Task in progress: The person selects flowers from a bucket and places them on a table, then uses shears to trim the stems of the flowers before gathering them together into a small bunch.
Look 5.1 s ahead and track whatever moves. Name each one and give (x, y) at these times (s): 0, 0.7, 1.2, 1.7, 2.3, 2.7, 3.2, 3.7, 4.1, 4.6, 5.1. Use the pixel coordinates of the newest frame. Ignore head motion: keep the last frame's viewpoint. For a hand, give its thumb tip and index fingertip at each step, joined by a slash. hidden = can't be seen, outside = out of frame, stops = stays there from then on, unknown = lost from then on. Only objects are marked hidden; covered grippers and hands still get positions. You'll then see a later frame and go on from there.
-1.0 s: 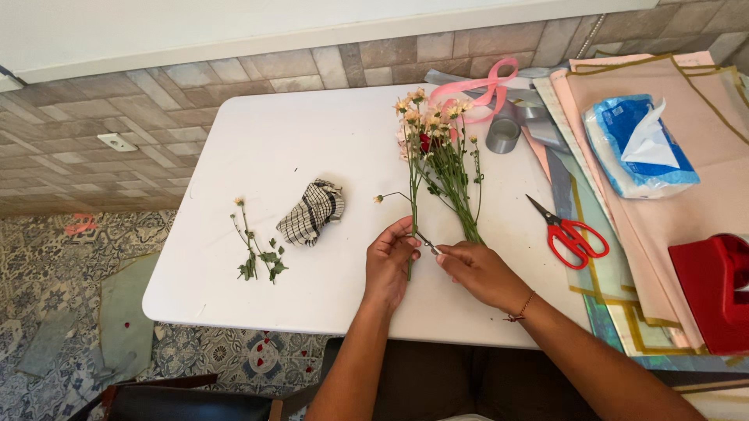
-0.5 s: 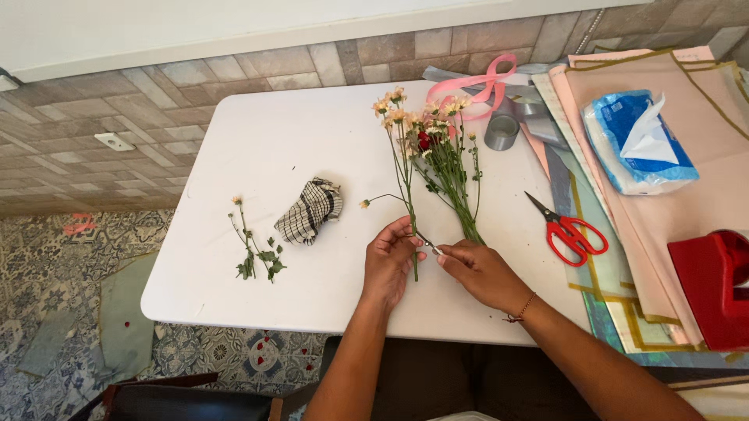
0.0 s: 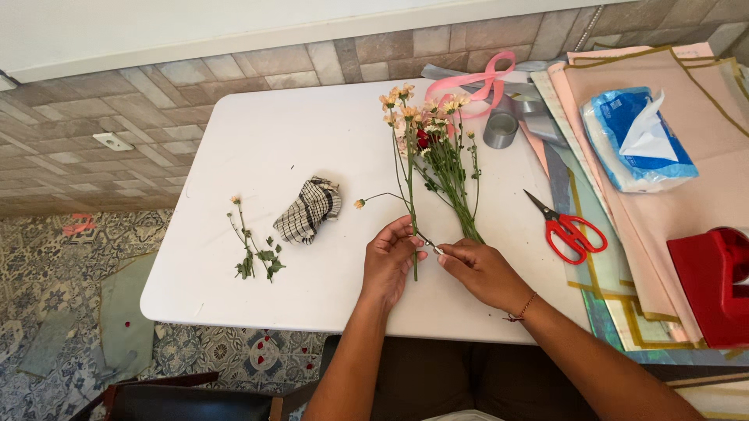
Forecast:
red-handled pruning shears: (435, 248) (438, 249) (475, 239) (525, 194) (527, 197) (535, 205) stops
peach flower stem: (407, 175) (412, 175) (411, 178) (423, 188) (417, 188) (419, 190) (425, 189) (434, 190) (449, 192) (446, 198) hidden
small single-bud sprig: (378, 195) (385, 192) (400, 210) (409, 216) (409, 216) (409, 216) (409, 216) (419, 228) (381, 221) (355, 220) (305, 233)
left hand: (417, 241)/(411, 219) (419, 241)/(415, 219) (417, 242)/(414, 220) (421, 248)/(418, 226) (418, 247)/(418, 227) (420, 248)/(420, 227) (430, 249)/(427, 229) (421, 230)/(419, 225) (385, 230)/(393, 225) (354, 237)/(359, 230) (254, 258)/(250, 238)
right hand: (445, 258)/(435, 244) (448, 259)/(438, 247) (459, 243)/(454, 250) (515, 210)/(535, 190) (518, 208)/(546, 188) (454, 215)/(448, 194) (427, 213)/(424, 206) (435, 213)/(434, 203) (456, 201)/(458, 195) (448, 209)/(460, 208) (419, 213)/(428, 210)

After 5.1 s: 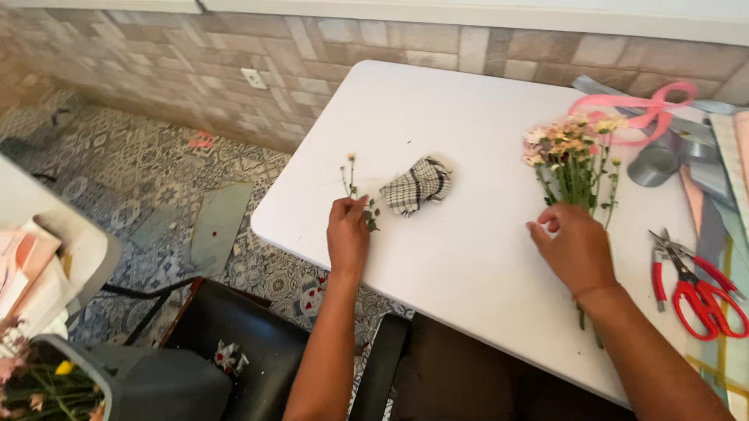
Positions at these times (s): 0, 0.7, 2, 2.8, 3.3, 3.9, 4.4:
small single-bud sprig: (416, 207) (351, 203) (382, 231) stops
left hand: (358, 214)/(361, 195) (362, 220)/(372, 212) (570, 231)/(544, 210) (571, 227)/(558, 231) (567, 221)/(580, 234) (553, 235)/(562, 237) (550, 220)/(567, 226)
right hand: (532, 226)/(544, 225) (384, 233)/(383, 228) (593, 272)/(603, 260) (576, 249)/(566, 248) (576, 225)/(572, 213) (576, 242)/(579, 234) (602, 239)/(605, 234)

